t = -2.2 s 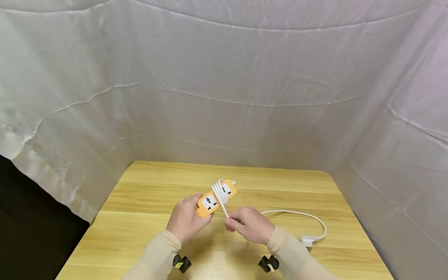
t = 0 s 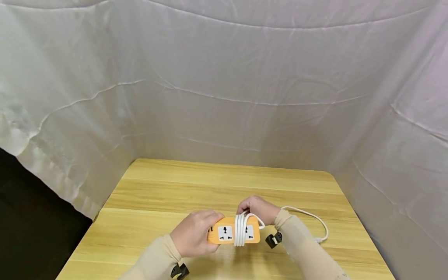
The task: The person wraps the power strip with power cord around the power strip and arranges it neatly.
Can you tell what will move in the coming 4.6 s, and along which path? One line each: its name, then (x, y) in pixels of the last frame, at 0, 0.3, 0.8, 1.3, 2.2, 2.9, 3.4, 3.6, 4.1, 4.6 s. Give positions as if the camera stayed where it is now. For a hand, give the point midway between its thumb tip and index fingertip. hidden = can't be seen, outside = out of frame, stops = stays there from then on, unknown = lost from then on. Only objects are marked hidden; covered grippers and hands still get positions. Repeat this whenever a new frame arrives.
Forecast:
orange power strip with white cord: (234, 230) (234, 232) (235, 235) (235, 234) (236, 233) (235, 226) (228, 215) (227, 211) (226, 204) (225, 200)
left hand: (223, 231) (222, 232) (222, 233) (223, 233) (223, 234) (220, 230) (216, 221) (215, 217) (215, 211) (215, 207)
right hand: (241, 220) (244, 218) (242, 218) (242, 216) (240, 215) (239, 210) (235, 207) (233, 206) (232, 209) (233, 211)

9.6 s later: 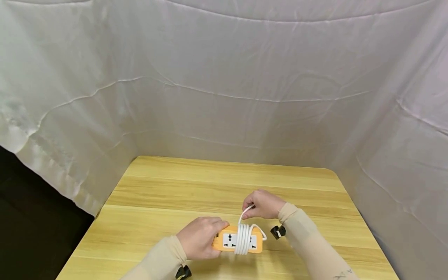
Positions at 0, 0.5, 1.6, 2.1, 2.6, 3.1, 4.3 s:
orange power strip with white cord: (238, 239) (239, 239) (236, 227) (229, 216) (225, 210) (223, 208) (225, 205)
left hand: (226, 238) (227, 238) (222, 233) (218, 222) (215, 219) (214, 216) (217, 211)
right hand: (245, 217) (243, 216) (240, 212) (238, 211) (236, 221) (233, 230) (232, 238)

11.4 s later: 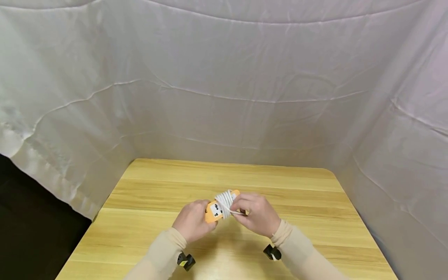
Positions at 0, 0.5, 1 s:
right hand: (234, 211) (233, 220) (230, 227)

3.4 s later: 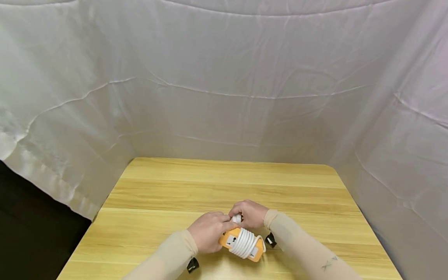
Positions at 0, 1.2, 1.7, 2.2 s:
orange power strip with white cord: (242, 243) (242, 224) stops
left hand: (231, 235) (236, 224) (236, 219) (235, 219)
right hand: (232, 224) (233, 208) (236, 201) (241, 196)

